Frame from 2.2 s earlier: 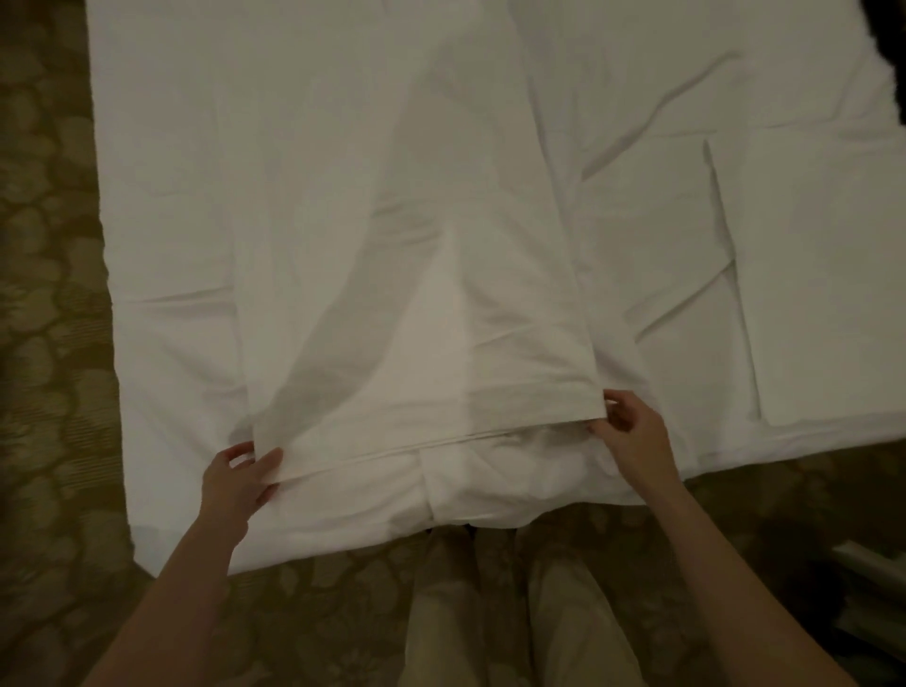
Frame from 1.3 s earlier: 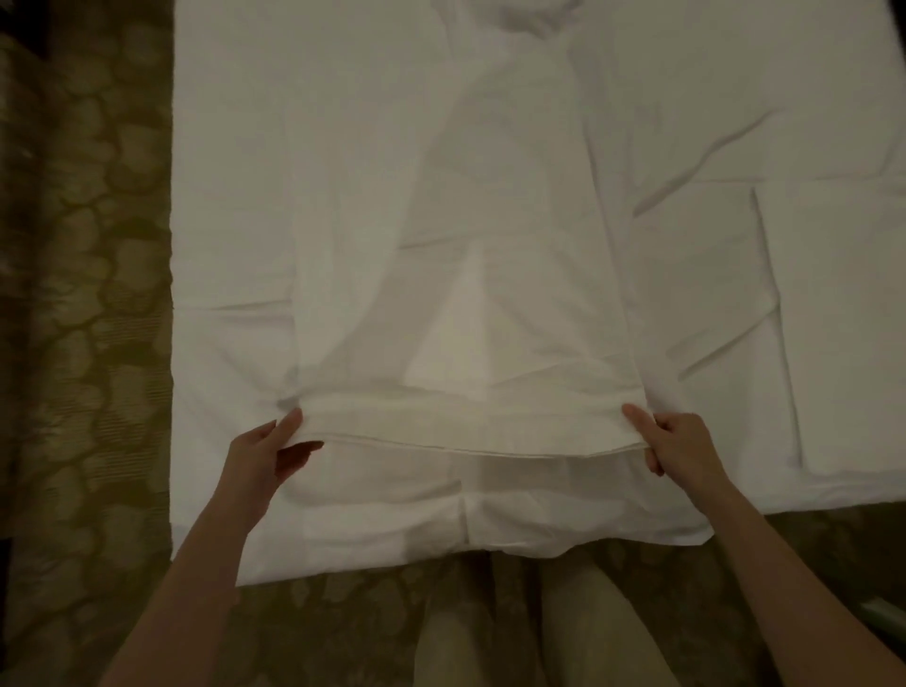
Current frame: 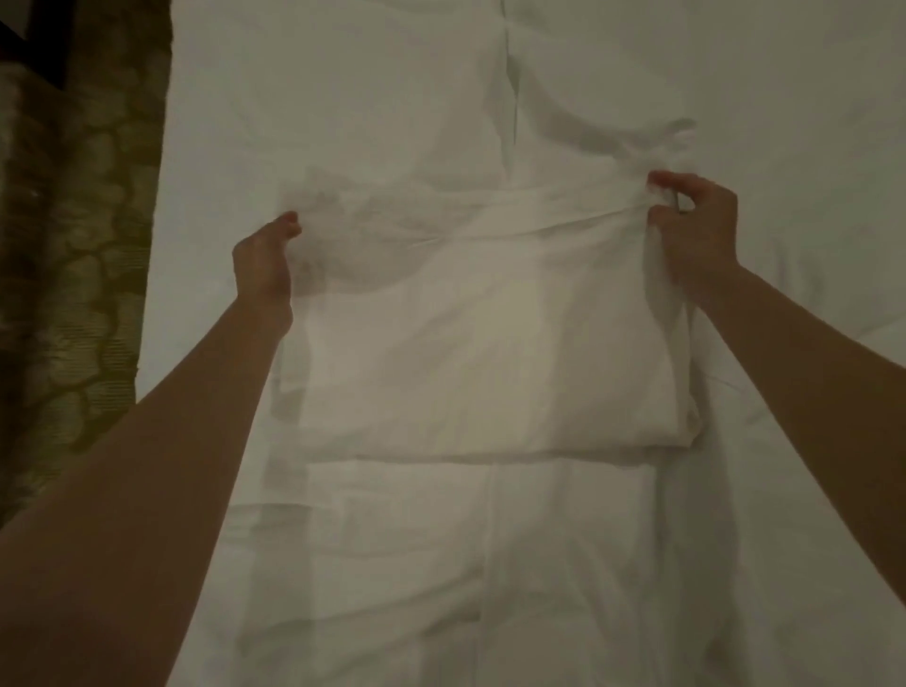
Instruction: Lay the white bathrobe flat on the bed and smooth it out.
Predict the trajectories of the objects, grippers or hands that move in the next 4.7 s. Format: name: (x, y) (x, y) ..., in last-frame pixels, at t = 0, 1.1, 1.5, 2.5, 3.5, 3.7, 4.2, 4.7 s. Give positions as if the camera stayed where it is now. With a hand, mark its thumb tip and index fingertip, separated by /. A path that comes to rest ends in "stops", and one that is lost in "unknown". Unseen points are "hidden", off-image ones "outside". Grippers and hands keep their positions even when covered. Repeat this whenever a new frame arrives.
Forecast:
small white rectangular cloth: (484, 323) (500, 329) (506, 354) (519, 384) (734, 540) outside outside outside
left hand: (303, 229)/(305, 212) (314, 393)/(291, 384) (309, 429)/(308, 437) (294, 449)/(283, 464) (497, 361)/(472, 378) (801, 362)/(762, 419) outside outside
right hand: (655, 219)/(647, 180) (701, 396)/(698, 388) (687, 435)/(679, 432) (686, 401)/(691, 411) outside/(896, 496) outside outside outside

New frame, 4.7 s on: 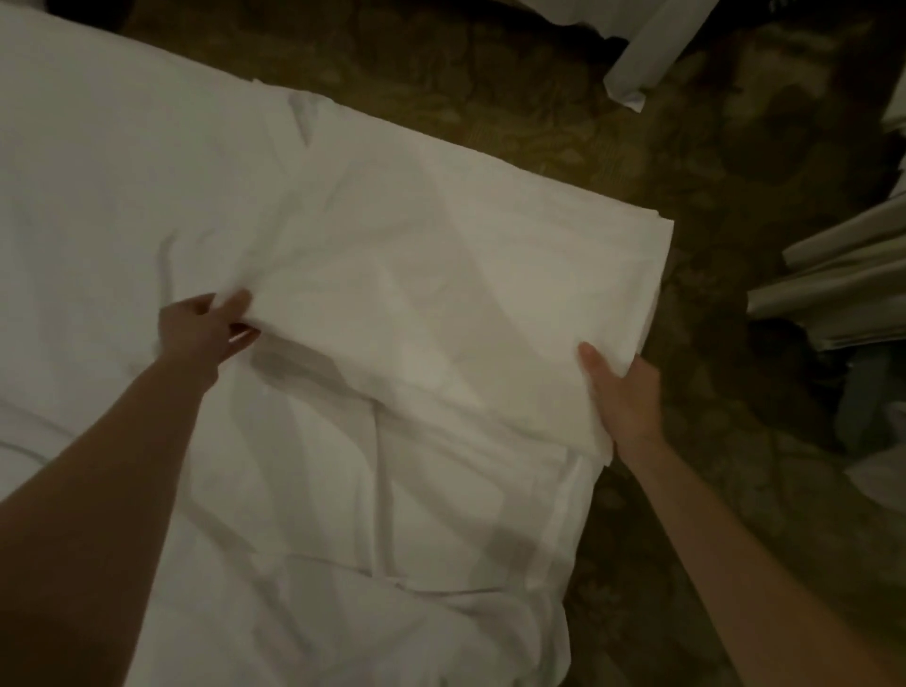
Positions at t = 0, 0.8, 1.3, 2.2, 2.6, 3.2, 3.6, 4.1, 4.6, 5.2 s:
small white rectangular cloth: (456, 276) (419, 288) (432, 319) stops
long white sheet-like bathrobe: (198, 567) (198, 567) (198, 567) outside outside (160, 513) (158, 529) (135, 559) (31, 681) outside
left hand: (249, 297)/(247, 300) (319, 387)/(324, 378) (327, 560)/(333, 553) outside outside outside outside outside outside outside
right hand: (584, 345)/(592, 344) (554, 382)/(558, 407) (410, 518)/(412, 507) outside/(371, 625) outside (419, 414)/(437, 412) (450, 362)/(476, 363) (488, 374)/(500, 373) (416, 476)/(445, 498) outside

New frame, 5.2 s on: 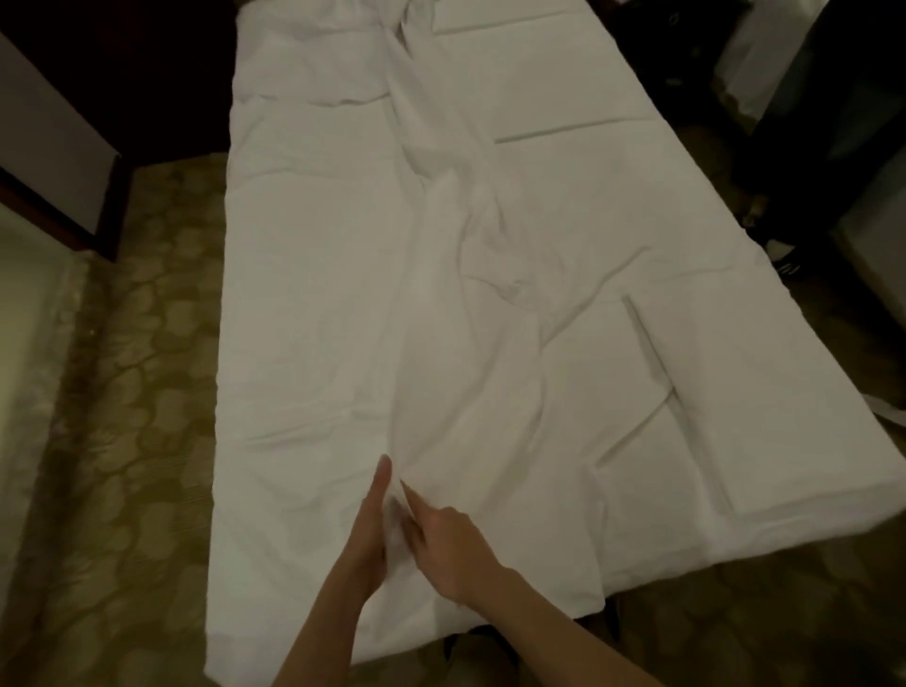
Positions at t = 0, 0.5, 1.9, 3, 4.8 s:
long white sheet-like bathrobe: (467, 283) (468, 296) (508, 301) (496, 222) (629, 192)
left hand: (399, 461)/(425, 471) (294, 473)/(302, 474) (407, 491)/(417, 507) (528, 402)/(535, 427) (773, 342)/(757, 341)
right hand: (400, 510)/(397, 466) (529, 505)/(526, 500) (633, 503)/(646, 490) (506, 460)/(498, 441) outside/(880, 319)

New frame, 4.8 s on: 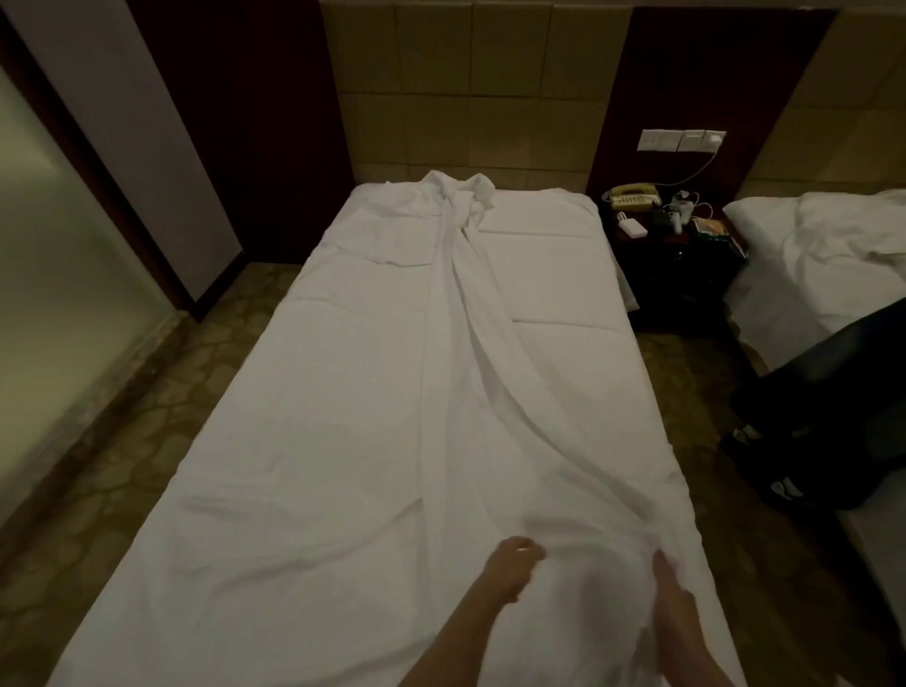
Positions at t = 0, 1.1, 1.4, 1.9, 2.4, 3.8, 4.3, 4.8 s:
long white sheet-like bathrobe: (495, 397) (536, 486) (527, 482) (506, 482) (355, 470) (367, 492) (369, 484) (384, 480)
left hand: (546, 553)/(545, 549) (465, 630)/(454, 631) outside (376, 598)/(371, 595) (166, 519)/(159, 525) (201, 611)/(188, 611) (269, 512)/(278, 524) (261, 525)/(251, 535)
right hand: (660, 548)/(654, 566) (742, 637)/(755, 651) outside outside (427, 612)/(424, 625) (413, 661)/(441, 663) (436, 564)/(456, 543) (452, 538)/(469, 546)

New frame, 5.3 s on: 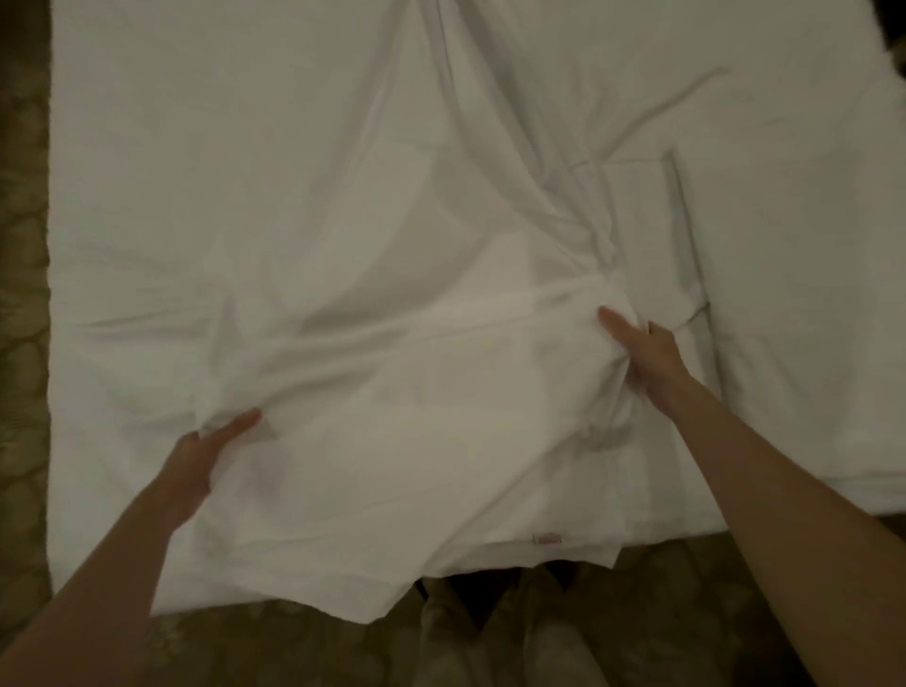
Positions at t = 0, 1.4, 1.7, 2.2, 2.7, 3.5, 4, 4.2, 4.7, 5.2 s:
long white sheet-like bathrobe: (439, 227) (392, 267) (390, 254) (373, 218) (381, 176) (404, 162) (405, 154) (405, 161) (404, 169) (389, 188)
left hand: (260, 414)/(253, 422) (240, 558)/(226, 531) (217, 418)/(252, 422) (185, 435)/(188, 435) (234, 197)/(270, 225) (295, 118)/(282, 115) (223, 133)/(218, 141) (218, 117)/(210, 126) (205, 190)/(204, 203) (214, 289)/(216, 314)
right hand: (591, 308)/(603, 328) (590, 513)/(622, 507) (606, 430)/(619, 435) (562, 417)/(589, 431) (506, 201)/(524, 162) (484, 120)/(504, 130) (553, 90)/(578, 110) (554, 90)/(572, 106) (560, 164)/(585, 176) (549, 285)/(582, 304)

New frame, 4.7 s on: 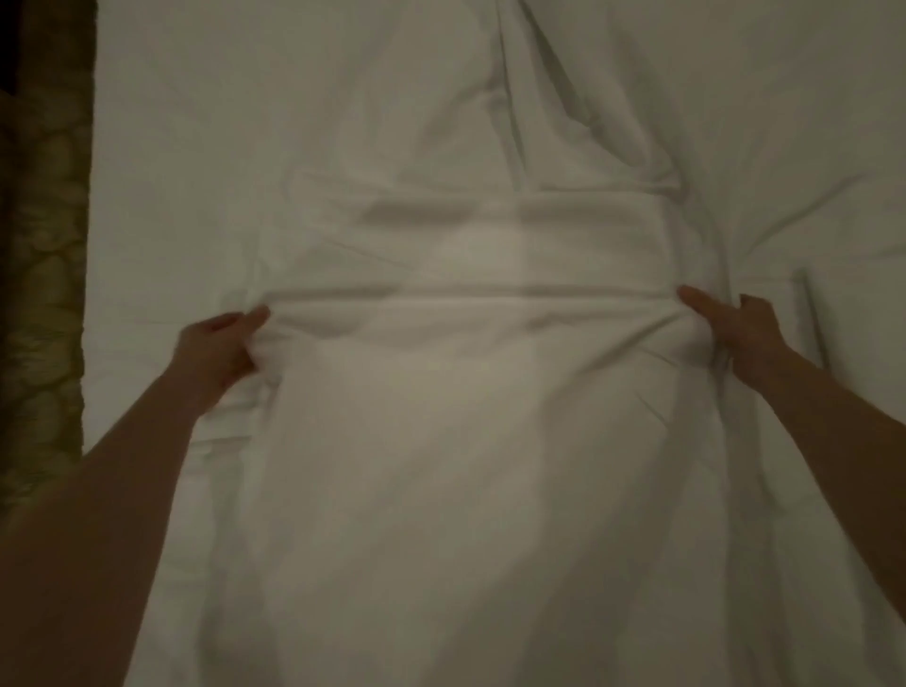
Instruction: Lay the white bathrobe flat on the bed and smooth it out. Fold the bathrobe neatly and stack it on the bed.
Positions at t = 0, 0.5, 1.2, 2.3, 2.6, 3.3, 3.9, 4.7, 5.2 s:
long white sheet-like bathrobe: (488, 276) (486, 325) (513, 439) (560, 442) outside stops
left hand: (269, 307)/(265, 318) (283, 441)/(280, 459) outside outside outside unknown
right hand: (679, 289)/(698, 293) (680, 451)/(696, 446) outside/(787, 670) outside outside unknown

